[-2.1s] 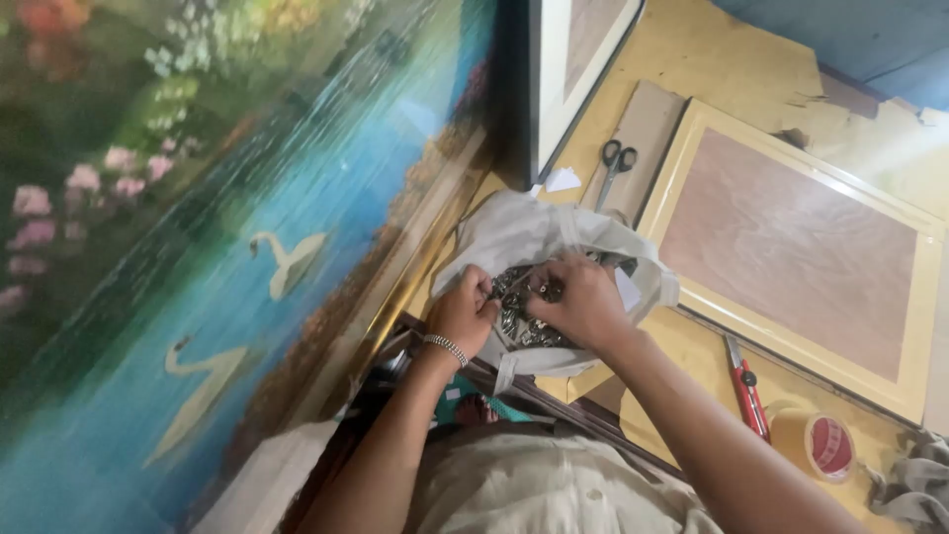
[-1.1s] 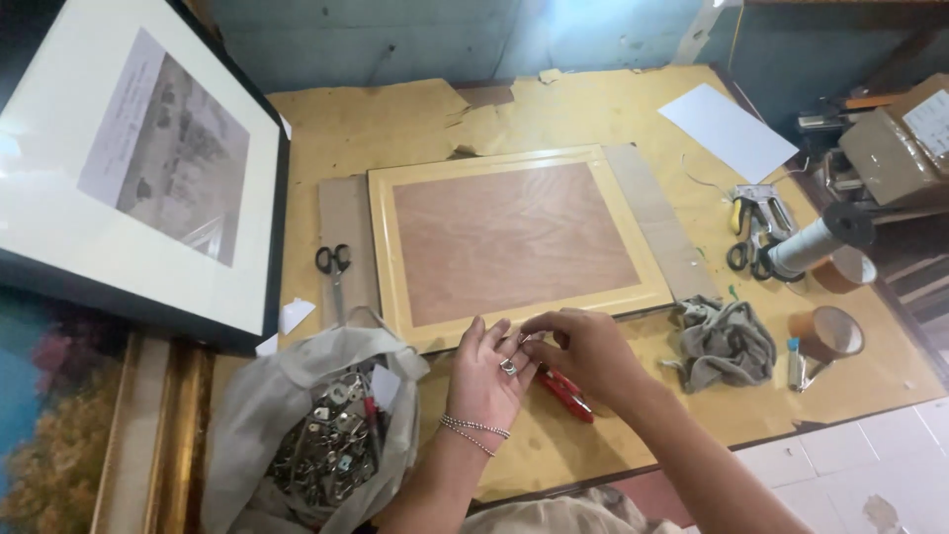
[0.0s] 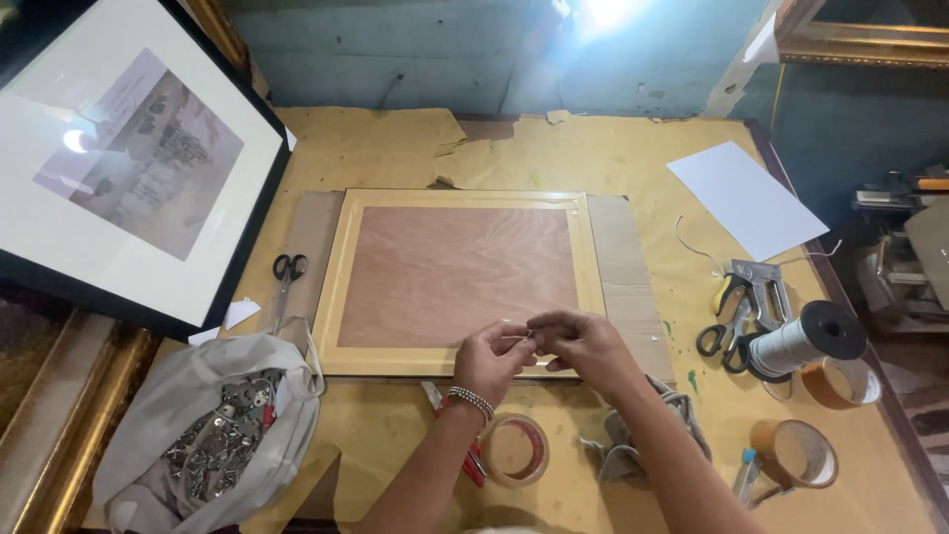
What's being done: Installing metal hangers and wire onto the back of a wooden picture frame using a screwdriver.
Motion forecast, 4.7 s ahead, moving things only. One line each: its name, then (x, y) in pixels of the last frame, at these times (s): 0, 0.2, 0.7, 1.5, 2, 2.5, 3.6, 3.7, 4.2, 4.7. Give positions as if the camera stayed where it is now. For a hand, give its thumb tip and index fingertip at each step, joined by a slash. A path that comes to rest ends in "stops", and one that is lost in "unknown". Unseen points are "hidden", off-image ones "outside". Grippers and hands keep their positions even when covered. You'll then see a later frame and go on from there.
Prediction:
small metal ring hanger: (531, 335) (517, 336) (518, 341) (511, 338) (523, 344) (543, 349) (656, 373) (641, 373) (450, 395) (302, 460)
left hand: (535, 342)/(532, 327) (517, 335)/(517, 332) (517, 344)/(511, 343) (508, 342)/(505, 337) (521, 346)/(519, 339) (543, 355)/(541, 351) (654, 373)/(653, 372) (631, 367)/(631, 365) (447, 402)/(441, 399) (303, 461)/(297, 462)
right hand: (538, 340)/(531, 321) (550, 344)/(543, 321) (549, 346)/(550, 335) (521, 345)/(519, 336) (523, 347)/(526, 333) (543, 356)/(544, 345) (772, 365)/(756, 396) (752, 360)/(741, 392) (535, 353)/(542, 387) (370, 387)/(367, 407)

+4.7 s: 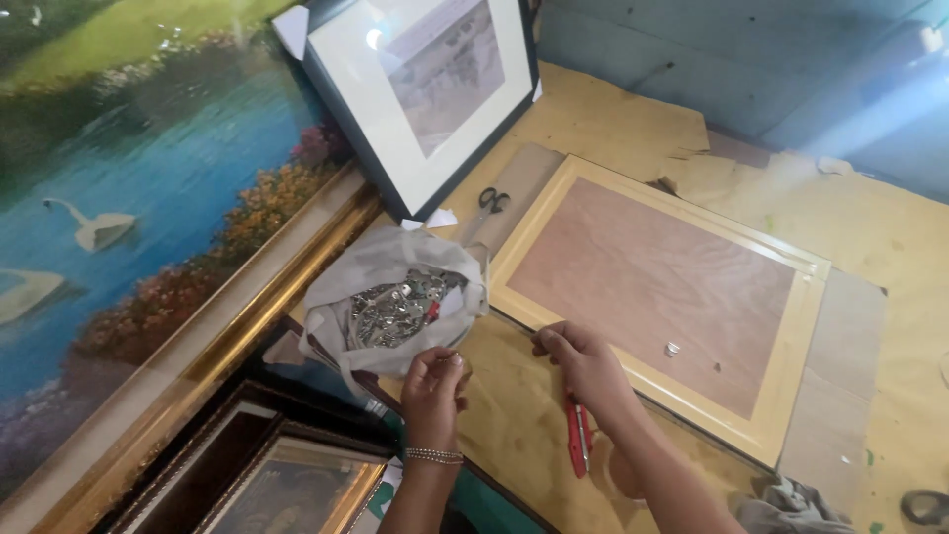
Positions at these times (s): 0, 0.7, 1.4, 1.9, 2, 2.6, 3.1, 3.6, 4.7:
red-collared screwdriver: (433, 310) hidden hidden (467, 287) (497, 290) (602, 354) (697, 379) (731, 395) (737, 387)
small metal ring hanger: (457, 357) hidden hidden (402, 221) (425, 227) hidden hidden hidden (673, 371)
left hand: (457, 359)/(453, 357) (313, 309)/(312, 309) (364, 242)/(364, 239) (403, 227)/(403, 221) (425, 232)/(425, 226) (546, 318)/(541, 317) (632, 355)/(621, 351) (668, 371)/(660, 373) (673, 372)/(665, 367)
right hand: (548, 331)/(533, 346) (373, 297)/(365, 283) (371, 316)/(387, 313) (394, 272)/(414, 243) (430, 265)/(439, 251) (609, 326)/(576, 319) (715, 358)/(686, 337) (759, 389)/(708, 365) (720, 380)/(715, 357)

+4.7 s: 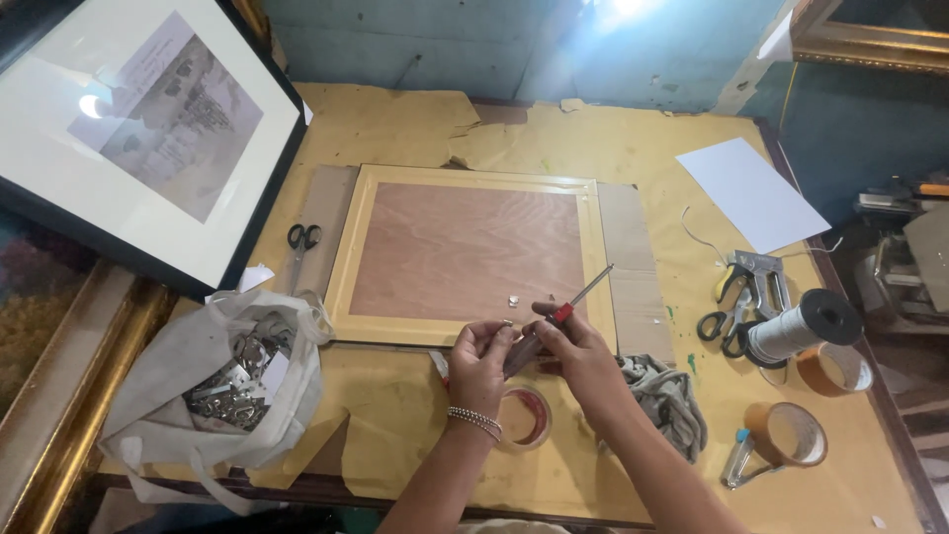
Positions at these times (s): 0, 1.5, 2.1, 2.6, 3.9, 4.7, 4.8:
red-collared screwdriver: (560, 314) (669, 320) (662, 263) (648, 250) (640, 254) (641, 262) (645, 263)
small metal ring hanger: (510, 326) (634, 267) (620, 263) (617, 265) (608, 276) stops
left hand: (511, 328)/(503, 326) (627, 283)/(623, 277) (612, 278)/(618, 274) (606, 277)/(611, 275) (604, 284)/(599, 277) (604, 335)/(601, 296) (605, 334)/(604, 297)
right hand: (535, 320)/(529, 301) (673, 327)/(666, 321) (679, 282)/(675, 251) (672, 249)/(663, 236) (654, 244)/(642, 246) (643, 238)/(655, 254) (648, 239)/(669, 249)

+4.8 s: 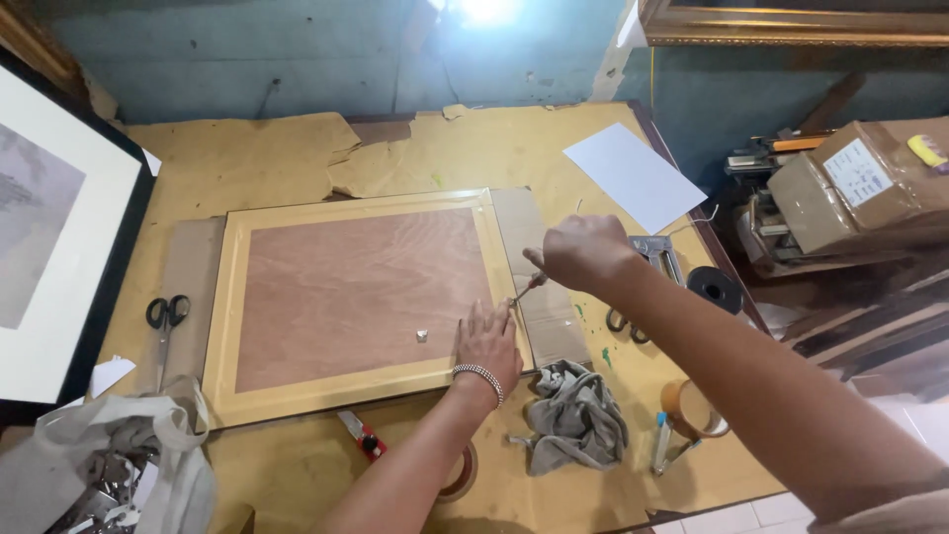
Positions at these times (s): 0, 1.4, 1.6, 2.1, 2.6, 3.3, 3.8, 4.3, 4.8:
left hand: (516, 352)/(510, 313) (525, 381)/(521, 329) stops
right hand: (533, 257)/(557, 260) (542, 254)/(545, 271) (527, 264)/(546, 246) (527, 269)/(536, 245) (541, 260)/(530, 242) (537, 272)/(523, 268) (541, 272)/(536, 275) (532, 274)/(526, 280) (535, 277)/(529, 282)

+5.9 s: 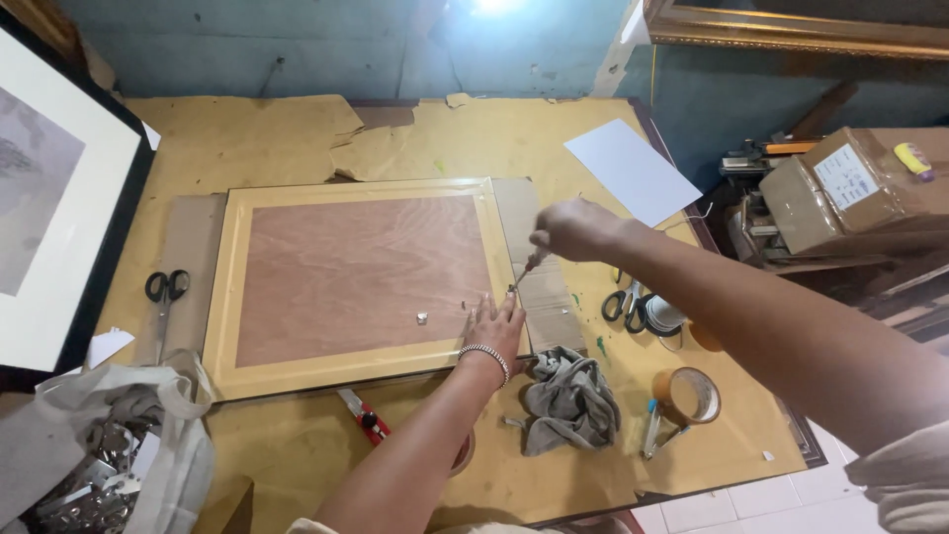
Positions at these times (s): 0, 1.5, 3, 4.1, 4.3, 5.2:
right hand: (531, 241)/(537, 245) (541, 253)/(531, 248) (533, 270)/(520, 267) (561, 261)/(542, 248) (563, 250)/(543, 246) (541, 260)/(569, 261)

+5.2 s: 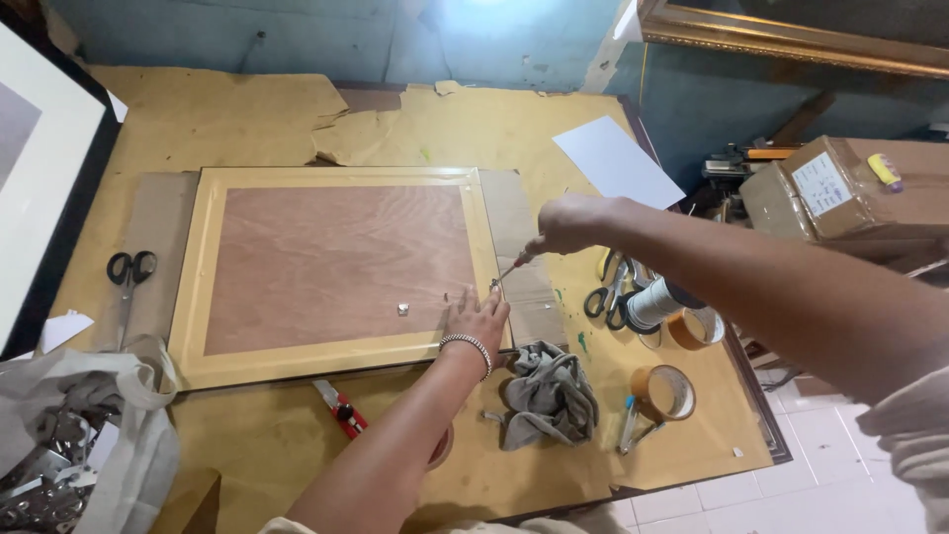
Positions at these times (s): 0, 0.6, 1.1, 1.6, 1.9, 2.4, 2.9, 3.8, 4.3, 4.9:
red-collared screwdriver: (522, 258) (521, 258) (521, 258) (517, 258) (550, 280) (545, 312) (385, 318) (463, 315) (450, 286) (455, 283)
small metal ring hanger: (402, 309) (402, 309) (402, 309) (402, 309) (402, 309) (402, 309) (411, 319) (430, 339) (404, 330) (402, 325)
left hand: (501, 359)/(502, 310) (501, 358)/(500, 311) (512, 367)/(503, 314) (510, 372)/(505, 314) (512, 367)/(507, 314) (441, 353)/(442, 345) (373, 349)/(374, 337) (424, 349)/(424, 337) (402, 329)/(400, 321) (399, 333)/(390, 321)
right hand: (527, 252)/(555, 254) (518, 264)/(524, 246) (524, 251)/(520, 253) (512, 245)/(515, 253) (571, 269)/(584, 298) (514, 346)/(509, 331) (393, 321)/(391, 318) (426, 350)/(426, 329) (443, 300)/(446, 296) (429, 313)/(438, 312)

